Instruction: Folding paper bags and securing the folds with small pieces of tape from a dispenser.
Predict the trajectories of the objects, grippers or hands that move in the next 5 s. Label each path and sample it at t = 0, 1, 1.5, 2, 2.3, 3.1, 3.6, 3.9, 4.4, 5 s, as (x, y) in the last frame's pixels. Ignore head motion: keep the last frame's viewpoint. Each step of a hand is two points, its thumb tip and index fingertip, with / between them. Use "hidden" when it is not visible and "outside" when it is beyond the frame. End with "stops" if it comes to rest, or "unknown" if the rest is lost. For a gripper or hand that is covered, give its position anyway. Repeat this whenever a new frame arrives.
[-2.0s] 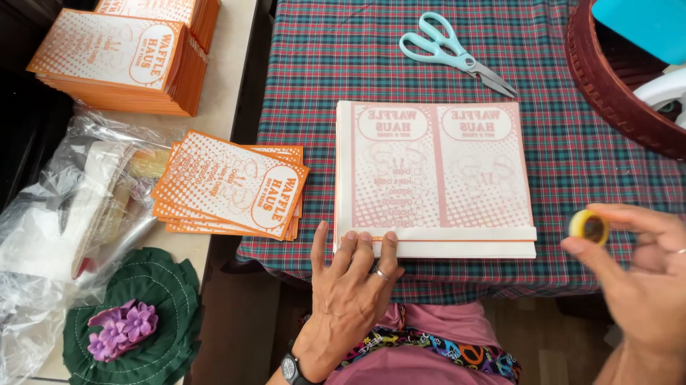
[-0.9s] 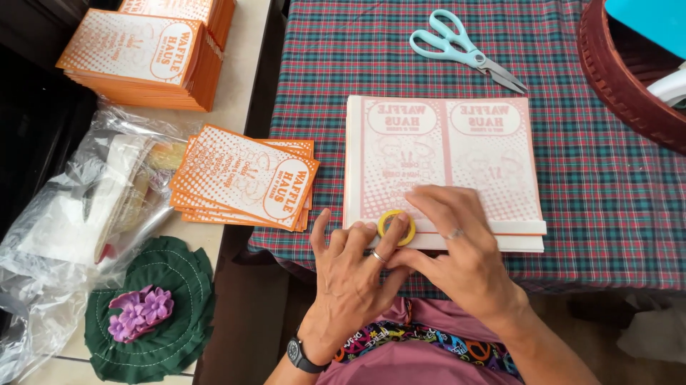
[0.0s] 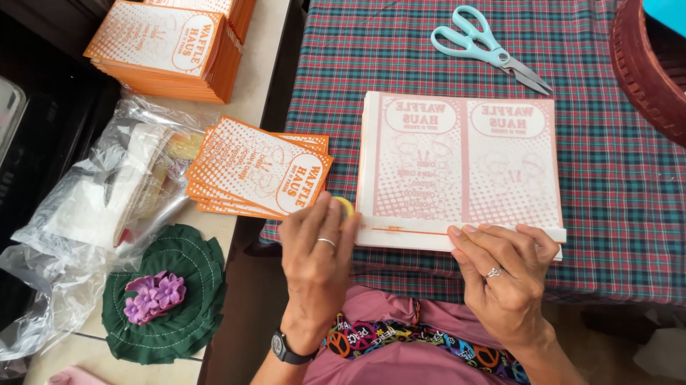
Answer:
small round yellow cap: (341, 211) (332, 209) (330, 209) (319, 208) (442, 231) (442, 237) (533, 229) (600, 224) (617, 224) (625, 222)
left hand: (358, 217)/(335, 202) (348, 212)/(331, 203) (343, 214)/(328, 207) (332, 211)/(314, 205) (451, 245)/(444, 228) (427, 255)/(407, 225) (445, 261)/(409, 224) (414, 225)/(405, 230) (392, 220)/(393, 246) (403, 227)/(403, 248)
right hand: (454, 244)/(451, 232) (456, 246)/(451, 235) (455, 246)/(450, 237) (455, 246)/(451, 236) (467, 262)/(465, 235) (425, 248)/(433, 228) (521, 230)/(534, 226) (588, 225)/(608, 210) (601, 211)/(618, 197) (470, 226)/(468, 218)

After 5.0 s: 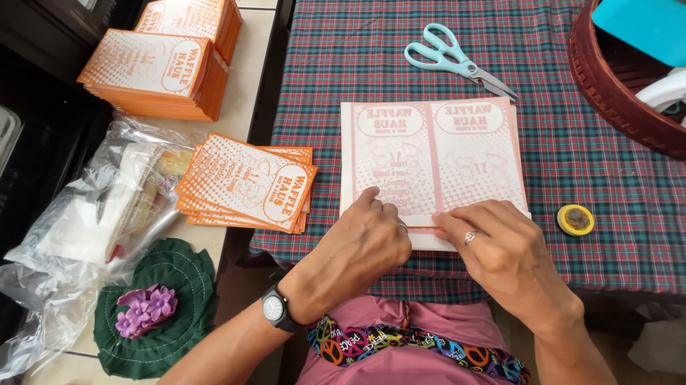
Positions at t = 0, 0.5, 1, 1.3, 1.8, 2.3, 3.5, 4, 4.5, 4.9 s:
printed Waffle Haus paper bag sheet: (433, 164) (425, 170) (434, 171) (418, 156) (424, 154) stops
left hand: (380, 232)/(381, 253) (390, 242)/(408, 216) (387, 230)/(396, 219) (423, 229)/(410, 245) (434, 235)/(422, 261) (469, 233)/(467, 230) (477, 218)/(457, 221) (478, 218)/(458, 220) (476, 221)/(462, 214) (476, 221)/(461, 214)
right hand: (439, 227)/(437, 220) (441, 223)/(437, 225) (500, 195)/(497, 196) (500, 220)/(496, 216) (496, 233)/(497, 232) (490, 230)/(495, 232) (495, 223)/(502, 221) (494, 222)/(503, 224) (520, 216)/(526, 215) (511, 235)/(500, 236)

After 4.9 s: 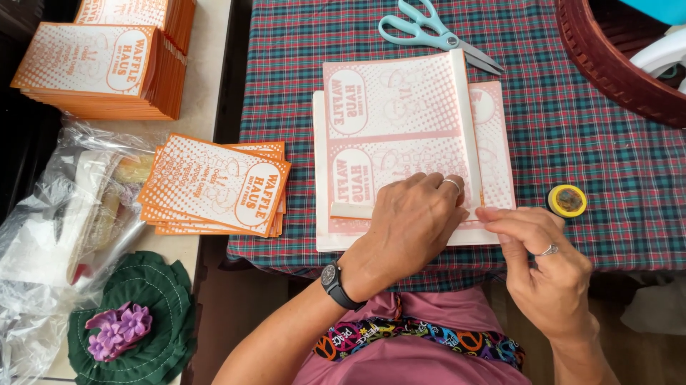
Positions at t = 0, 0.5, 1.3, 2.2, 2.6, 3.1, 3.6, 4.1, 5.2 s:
small round yellow cap: (567, 201) (567, 201) (567, 201) (567, 201) (567, 201) (567, 201) (567, 201) (567, 201) (552, 203)
left hand: (464, 209)/(447, 203) (416, 216)/(393, 215) (338, 215)/(327, 223) (335, 214)/(327, 227) (336, 213)/(326, 227) (338, 234)/(360, 221) (347, 228)/(354, 206) (342, 215)/(342, 192) (601, 225)/(584, 186)
right hand: (500, 225)/(488, 227) (456, 250)/(450, 221) (443, 247)/(443, 218) (445, 241)/(445, 214) (436, 243)/(431, 220) (433, 243)/(432, 220) (433, 243)/(433, 221) (437, 242)/(434, 221) (442, 250)/(434, 226)

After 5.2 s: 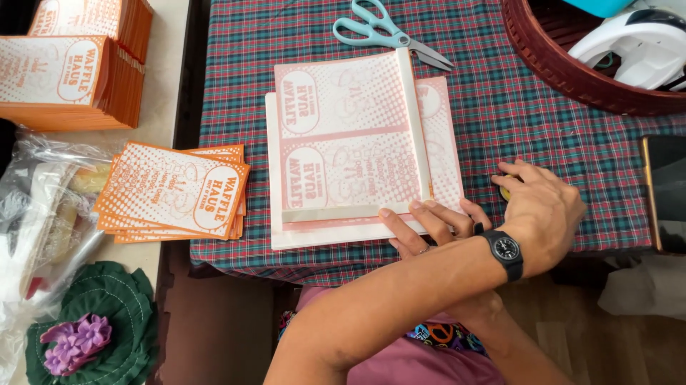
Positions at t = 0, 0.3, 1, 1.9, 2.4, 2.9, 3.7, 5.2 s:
small round yellow cap: (508, 190) (549, 188) (408, 220) (294, 225) (311, 218) (382, 209) (363, 224) (343, 224)
left hand: (553, 209)/(535, 172) (586, 200)/(577, 193) (417, 253)/(423, 210) (292, 231)/(288, 201) (321, 227)/(313, 198) (391, 229)/(391, 194) (363, 234)/(370, 204) (347, 232)/(338, 203)
right hand: (394, 239)/(382, 215) (397, 233)/(387, 215) (410, 239)/(410, 220) (394, 232)/(388, 214) (408, 228)/(388, 215) (416, 229)/(410, 203) (417, 237)/(408, 213) (411, 237)/(411, 215)

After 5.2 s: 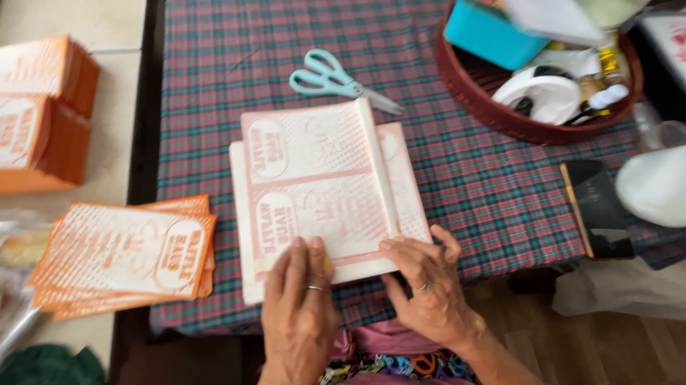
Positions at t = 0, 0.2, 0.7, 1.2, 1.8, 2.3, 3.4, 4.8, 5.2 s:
small round yellow cap: (320, 264) (245, 269) (301, 262) (364, 259) (372, 255) (442, 232) (400, 234) (393, 185) (393, 185)
printed Waffle Haus paper bag sheet: (317, 180) (319, 178) (318, 179) (316, 182) (321, 178) (321, 178) (309, 201) (320, 298) (327, 301)
left hand: (327, 272)/(315, 244) (248, 271)/(235, 249) (304, 273)/(294, 245) (377, 290)/(378, 244) (363, 276)/(348, 249) (369, 276)/(347, 249) (384, 280)/(388, 259) unknown
right hand: (387, 269)/(386, 248) (383, 270)/(388, 244) (381, 272)/(391, 246) (380, 319)/(396, 244) (355, 276)/(368, 254) (425, 239)/(440, 231) (385, 247)/(391, 230) (396, 252)/(384, 240) (390, 271)/(384, 252)

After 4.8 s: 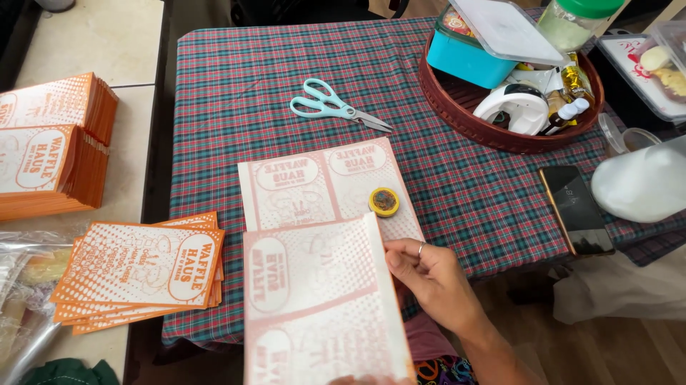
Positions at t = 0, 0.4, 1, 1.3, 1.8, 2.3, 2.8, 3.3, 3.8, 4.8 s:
printed Waffle Haus paper bag sheet: (319, 305) (325, 304) (349, 317) (351, 318) (342, 318) (342, 327) (351, 329) (352, 323) (353, 324) (290, 202)
right hand: (388, 258)/(377, 249) (384, 276)/(378, 259) (389, 295)/(378, 279) (392, 297)/(379, 282) (402, 322)/(391, 307) (396, 322)/(391, 316) (406, 319)/(401, 311) (406, 315)/(401, 309) (401, 322)/(397, 291) (359, 240)/(355, 239)

